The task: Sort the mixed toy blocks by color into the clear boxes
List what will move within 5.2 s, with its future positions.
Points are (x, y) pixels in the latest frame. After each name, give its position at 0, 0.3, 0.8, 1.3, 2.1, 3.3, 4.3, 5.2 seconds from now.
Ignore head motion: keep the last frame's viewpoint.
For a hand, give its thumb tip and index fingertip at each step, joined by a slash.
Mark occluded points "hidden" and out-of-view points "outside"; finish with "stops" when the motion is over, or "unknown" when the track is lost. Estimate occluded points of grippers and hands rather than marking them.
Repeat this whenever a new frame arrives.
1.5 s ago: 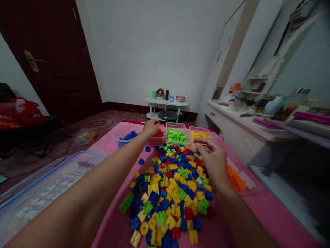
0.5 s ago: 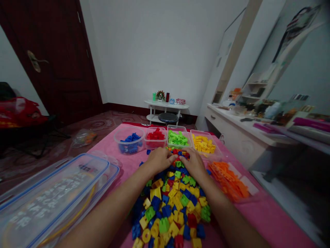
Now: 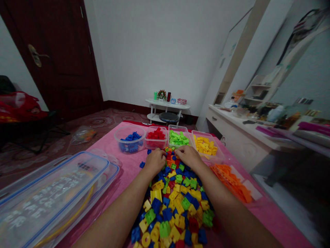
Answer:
left hand: (163, 156)/(166, 155) (158, 153)/(162, 146) (161, 154)/(164, 147) (155, 152)/(156, 145) (152, 153)/(158, 147) (147, 149)/(151, 146) (158, 143)/(160, 141) (167, 160)/(169, 162)
right hand: (177, 150)/(177, 157) (175, 149)/(170, 147) (170, 151)/(168, 152) (165, 150)/(162, 148) (165, 147)/(163, 152) (159, 146)/(158, 137) (191, 147)/(186, 143) (185, 157)/(184, 158)

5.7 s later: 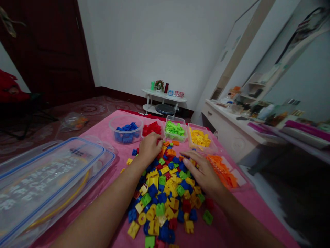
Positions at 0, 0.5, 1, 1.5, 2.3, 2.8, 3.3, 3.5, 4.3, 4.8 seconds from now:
pile of mixed toy blocks: (165, 189) (163, 188) (167, 183) (166, 186) (162, 192) (167, 184) (166, 196) (168, 191) (174, 191) (174, 191)
left hand: (162, 141)/(162, 141) (155, 142)/(160, 138) (153, 142)/(159, 138) (151, 142)/(158, 138) (160, 127)/(160, 125) (143, 118)/(144, 112) (155, 124)/(157, 121) (162, 135)/(165, 135) (173, 155)/(181, 144) (177, 142)/(177, 144)
right hand: (185, 161)/(179, 155) (184, 180)/(176, 171) (176, 140)/(174, 133) (182, 146)/(177, 147) (168, 157)/(163, 148) outside (152, 172)/(149, 163) (172, 158)/(174, 168) (177, 159)/(177, 145) (184, 152)/(184, 144)

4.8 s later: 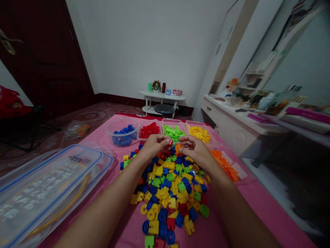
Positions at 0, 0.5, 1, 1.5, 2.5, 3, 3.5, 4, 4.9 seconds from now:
handful of red blocks: hidden hidden hidden (168, 158) (171, 156) (171, 155) (171, 154) (163, 148) hidden
left hand: (172, 140)/(173, 142) (157, 149)/(162, 147) (154, 152)/(160, 153) (159, 154)/(159, 151) (156, 160)/(160, 159) (161, 142)/(161, 147) (159, 133)/(163, 139) (165, 136)/(171, 142) (175, 154)/(177, 156)
right hand: (180, 149)/(179, 141) (217, 151)/(217, 147) (170, 157)/(164, 151) (170, 160)/(166, 156) (171, 159)/(165, 150) (168, 159)/(165, 155) (168, 157)/(167, 154) (173, 141)/(172, 133) (193, 161)/(189, 159)

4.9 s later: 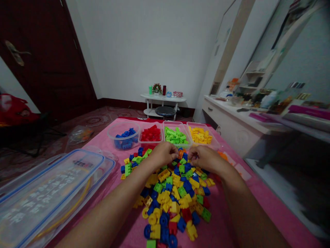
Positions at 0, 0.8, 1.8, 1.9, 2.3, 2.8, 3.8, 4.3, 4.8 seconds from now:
handful of blue blocks: hidden hidden (184, 151) (182, 151) (170, 154) (139, 126) hidden hidden hidden
left hand: (176, 156)/(178, 158) (167, 159)/(170, 154) (180, 156)/(174, 161) (179, 153)/(178, 156) (175, 146)/(178, 147) (142, 120)/(144, 117) (158, 146)/(162, 144) (156, 146)/(160, 144) (161, 151)/(157, 150)
right hand: (194, 163)/(190, 160) (182, 156)/(179, 156) (185, 153)/(182, 146) (184, 150)/(181, 142) (178, 151)/(173, 142) (181, 146)/(177, 140) unknown

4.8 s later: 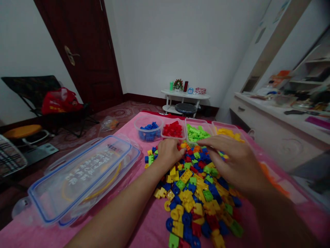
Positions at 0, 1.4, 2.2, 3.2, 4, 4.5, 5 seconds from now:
handful of orange blocks: (181, 147) (197, 149) hidden hidden hidden hidden hidden
handful of yellow blocks: hidden hidden hidden hidden (197, 160) (198, 149) (215, 148)
left hand: (185, 149)/(180, 147) (195, 150)/(193, 142) (194, 153)/(195, 151) (184, 148)/(186, 148) (189, 161)/(194, 157) (199, 149)/(194, 144) (194, 149)/(194, 147)

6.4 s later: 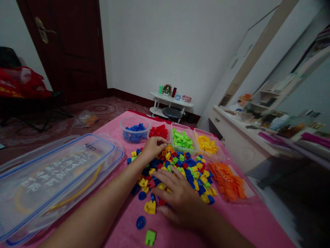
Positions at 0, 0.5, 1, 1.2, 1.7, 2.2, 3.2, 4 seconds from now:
pile of mixed toy blocks: (174, 174) (170, 180) (175, 182) stops
handful of yellow blocks: hidden hidden hidden (177, 166) (179, 169) (177, 157) (187, 152) (210, 137)
left hand: (167, 145)/(169, 144) (167, 141)/(167, 142) (171, 161)/(171, 159) (167, 165)/(169, 163) (167, 177)/(176, 175) (182, 157)/(173, 160) (191, 150)/(187, 166) (174, 155)/(175, 155)
right hand: (160, 207)/(153, 193) (167, 154)/(164, 152) (184, 168)/(181, 161) (175, 172)/(174, 165) (184, 171)/(178, 167) (182, 172)/(179, 166) (182, 153)/(178, 146) (206, 134)/(206, 133)

